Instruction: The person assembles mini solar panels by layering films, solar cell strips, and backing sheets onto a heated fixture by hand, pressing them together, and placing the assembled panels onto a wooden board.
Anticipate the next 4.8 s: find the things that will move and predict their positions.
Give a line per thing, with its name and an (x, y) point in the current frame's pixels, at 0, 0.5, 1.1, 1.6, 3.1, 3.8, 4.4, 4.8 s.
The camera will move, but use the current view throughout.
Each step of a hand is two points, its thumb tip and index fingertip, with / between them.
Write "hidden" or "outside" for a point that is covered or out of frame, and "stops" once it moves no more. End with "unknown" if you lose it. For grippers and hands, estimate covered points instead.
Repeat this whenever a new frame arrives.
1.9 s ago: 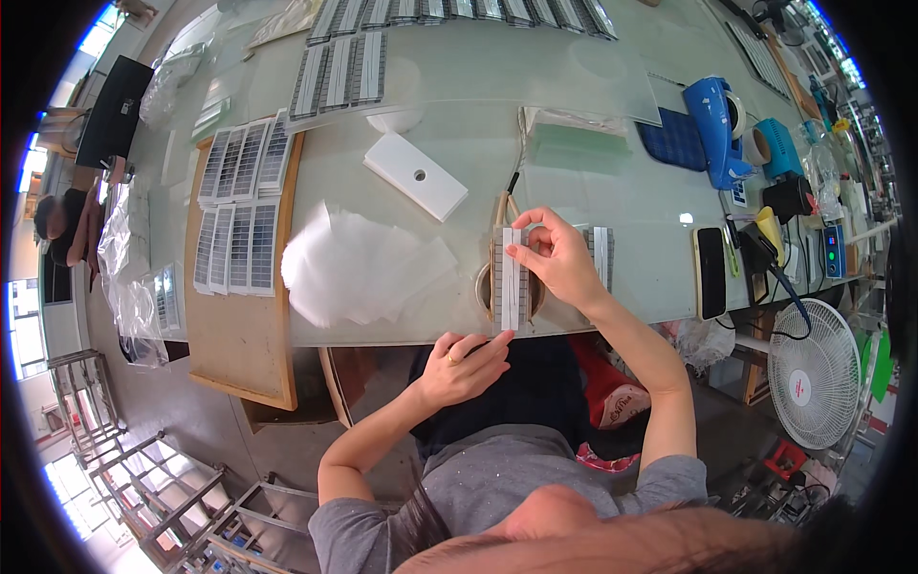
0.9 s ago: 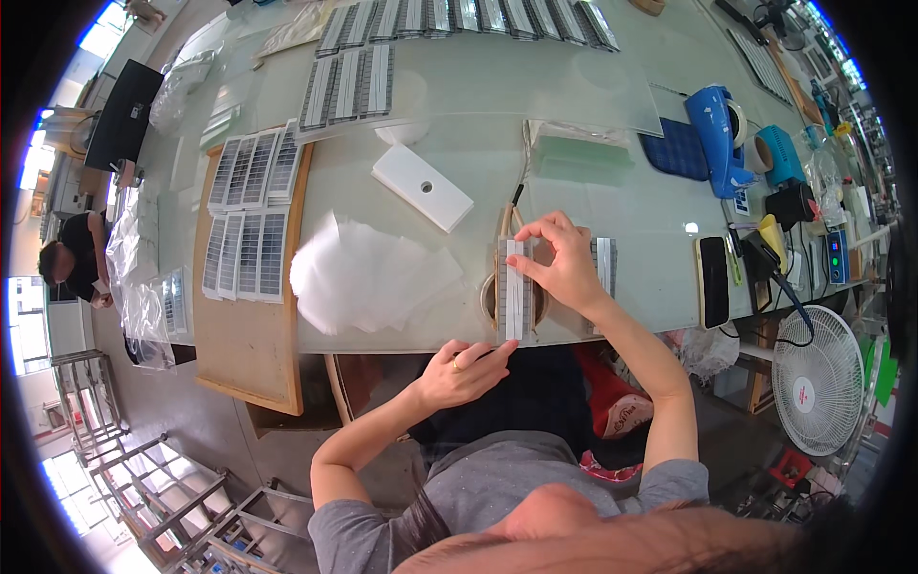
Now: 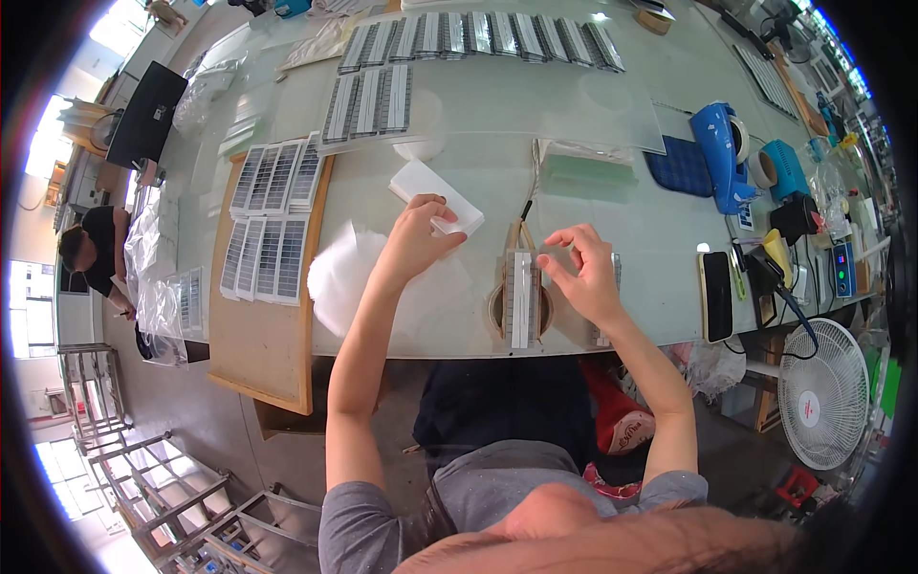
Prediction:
solar cell strip panel: (522, 298) hidden hidden hidden (486, 327) (240, 250) (232, 256) (232, 256)
white backing sheet with hole: (435, 198) (526, 285) (520, 302) (521, 295) hidden hidden hidden hidden
clear glass plate: hidden hidden hidden hidden hidden (588, 154) (526, 274) (529, 288)
left hand: (461, 236)/(450, 219) (496, 351)/(506, 341) (497, 359)/(504, 357) (499, 350)/(506, 338) (475, 330)/(471, 309) (235, 254)/(236, 243) (361, 225)/(337, 230) (354, 234)/(357, 231)
right hand: (540, 260)/(551, 246) (531, 278)/(545, 282) (527, 295)/(547, 293) (519, 350)/(538, 306) (540, 261)/(556, 225) (618, 158)/(618, 149) (538, 276)/(539, 240) (536, 280)/(547, 236)

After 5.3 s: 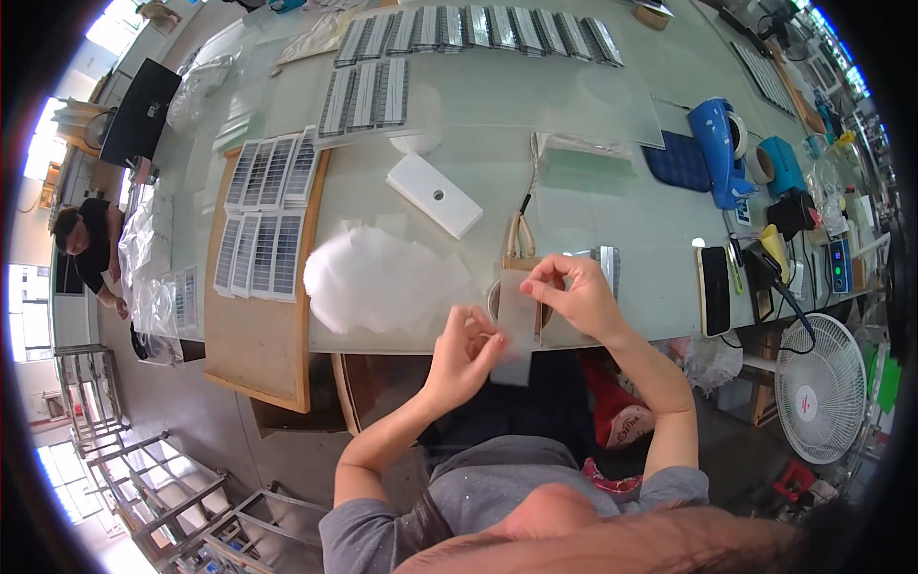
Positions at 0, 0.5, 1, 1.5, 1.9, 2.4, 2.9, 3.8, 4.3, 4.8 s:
translucent film sheet: (515, 326) (527, 296) (526, 296) (524, 294) (524, 294) hidden hidden hidden hidden hidden
solar cell strip panel: hidden hidden hidden (603, 293) (569, 286) (525, 293) stops
left hand: (497, 334)/(485, 328) (509, 350)/(519, 345) (512, 353)/(522, 340) (507, 348)/(518, 336) (509, 366)/(522, 351) (506, 362)/(522, 344) (500, 361)/(521, 345) (498, 362)/(521, 346) (500, 365)/(521, 350) (460, 233)/(443, 216)
right hand: (526, 289)/(531, 289) (536, 261)/(548, 258) (541, 256)/(553, 237) (609, 285)/(620, 249) (574, 260)/(578, 232) (526, 263)/(534, 247) (524, 266)/(534, 249) stops

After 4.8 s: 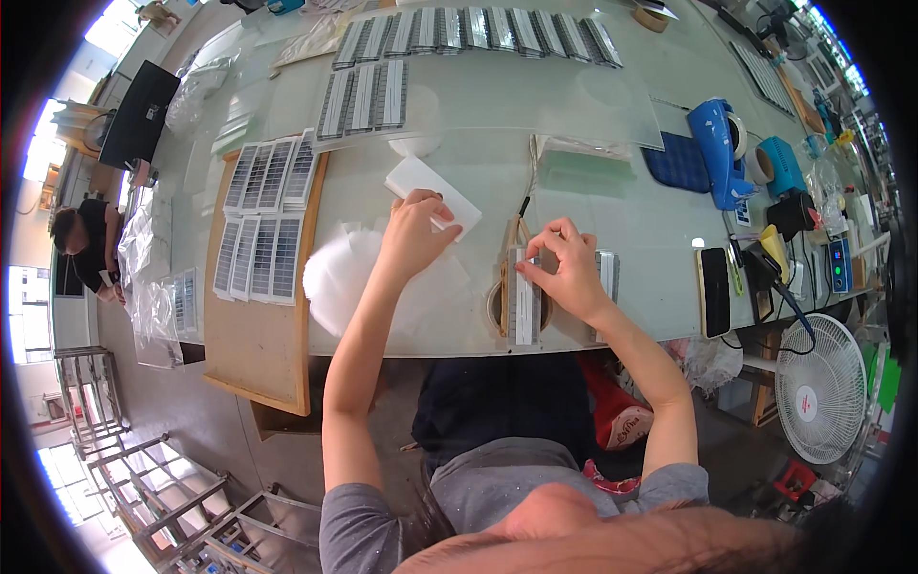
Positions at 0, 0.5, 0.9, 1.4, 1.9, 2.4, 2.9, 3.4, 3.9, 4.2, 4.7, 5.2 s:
solar cell strip panel: (525, 296) (525, 297) hidden hidden hidden (548, 307) (517, 313) (517, 314) (491, 329) (379, 299) (226, 257) (226, 256)
white backing sheet with hole: (433, 197) (433, 197) (526, 283) (524, 298) (524, 295) hidden hidden hidden hidden hidden hidden hidden
clear glass plate: hidden hidden hidden hidden hidden hidden hidden hidden hidden hidden (577, 147) (529, 274)
left hand: (459, 235)/(442, 219) (446, 217)/(440, 211) (499, 349)/(513, 340) (493, 355)/(505, 352) (502, 352)/(504, 346) (523, 322)/(518, 280) (504, 317)/(476, 288) (503, 315)/(482, 292) (483, 326)/(472, 306) (358, 300)/(363, 281) (221, 259)/(218, 249) (391, 242)/(368, 232)
right hand: (520, 270)/(534, 258) (519, 266)/(529, 262) (532, 275)/(546, 273) (532, 291)/(549, 288) (527, 292)/(551, 274) (559, 309)/(579, 306) (540, 297)/(563, 280) (537, 299)/(558, 266) (524, 295)/(536, 261) (575, 202)/(584, 173) (598, 154)/(597, 143) (542, 265)/(545, 235)

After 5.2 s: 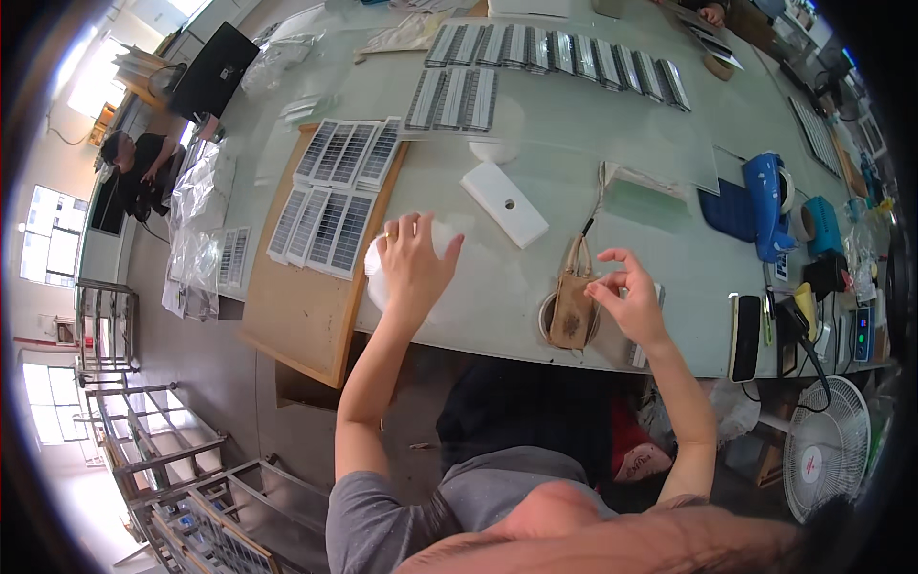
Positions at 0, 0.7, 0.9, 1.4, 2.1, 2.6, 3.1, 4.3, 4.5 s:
translucent film sheet: hidden (566, 333) (571, 324) (573, 315) (569, 313) (569, 313) hidden hidden hidden
solar cell strip panel: (645, 327) (645, 327) (645, 327) (645, 327) (640, 327) (631, 317) (570, 317) stops
left hand: (456, 239)/(436, 226) (557, 347)/(553, 309) (537, 370)/(560, 359) (545, 362)/(550, 357) (545, 377)/(561, 361) (540, 378)/(559, 361) (541, 378)/(561, 362) (530, 376)/(558, 361) (531, 375)/(559, 365)
right hand: (594, 284)/(601, 257) (573, 311)/(582, 306) (579, 292)/(590, 291) (581, 283)/(594, 280) (640, 325)/(662, 281) (643, 295)/(649, 271) (579, 289)/(588, 273) stops

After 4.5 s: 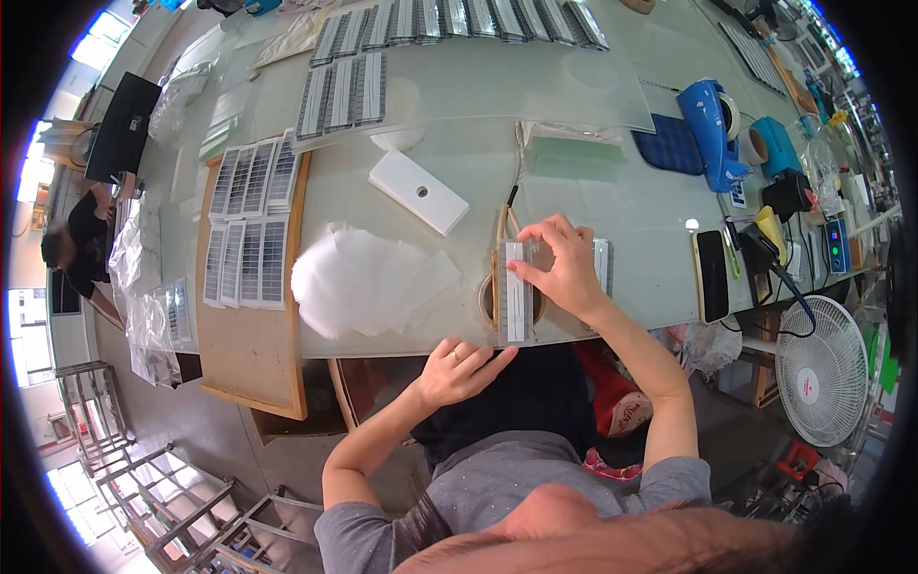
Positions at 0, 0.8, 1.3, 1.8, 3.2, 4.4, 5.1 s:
solar cell strip panel: (516, 293) (516, 295) hidden hidden (508, 305) (222, 271) (229, 266)
white backing sheet with hole: (419, 192) (411, 182) (514, 290) (514, 293) hidden hidden hidden
left hand: (489, 362)/(514, 347) (412, 202)/(411, 195) (489, 349)/(502, 344) (488, 352)/(498, 347) (495, 312)/(469, 286) (220, 276)/(215, 258) (274, 234)/(268, 217)
right hand: (511, 266)/(525, 245) (511, 260)/(526, 245) (524, 285)/(544, 281) (523, 288)/(543, 285) (532, 289)/(556, 264) (574, 180)/(576, 145) (623, 113)/(622, 103)

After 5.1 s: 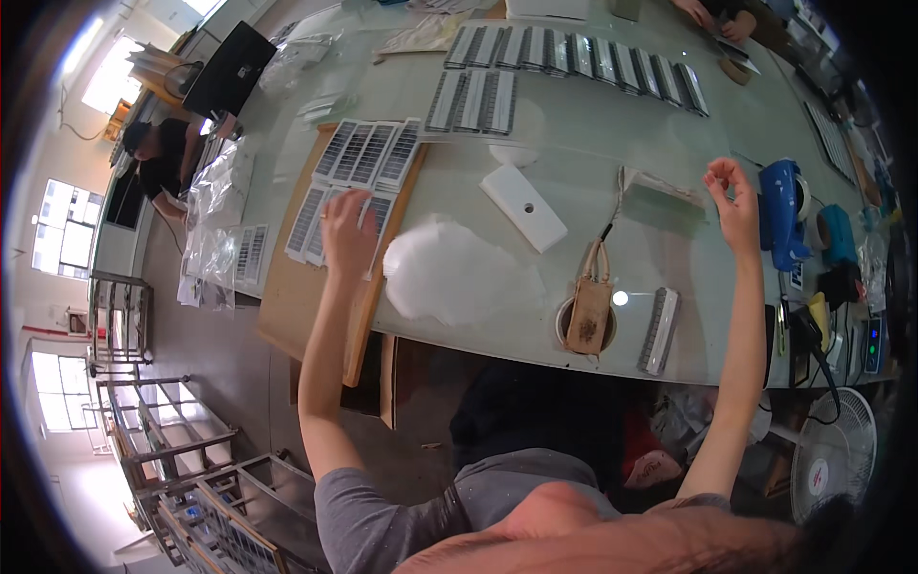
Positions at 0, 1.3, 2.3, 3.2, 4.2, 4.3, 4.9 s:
translucent film sheet: hidden (525, 307) (578, 327) (583, 318) (580, 318) (580, 318) hidden
solar cell strip panel: (658, 330) (658, 330) (658, 330) (658, 330) (657, 320) (629, 315) (583, 318)
left hand: (369, 211)/(369, 194) (504, 283)/(510, 276) (532, 356)/(553, 362) (554, 372)/(560, 367) (552, 381)/(572, 367) stops
right hand: (707, 176)/(708, 167) (548, 310)/(556, 277) (599, 303)/(604, 306) (602, 291)/(613, 287) (669, 303)/(674, 277) (643, 292)/(649, 265) (592, 293)/(601, 276)

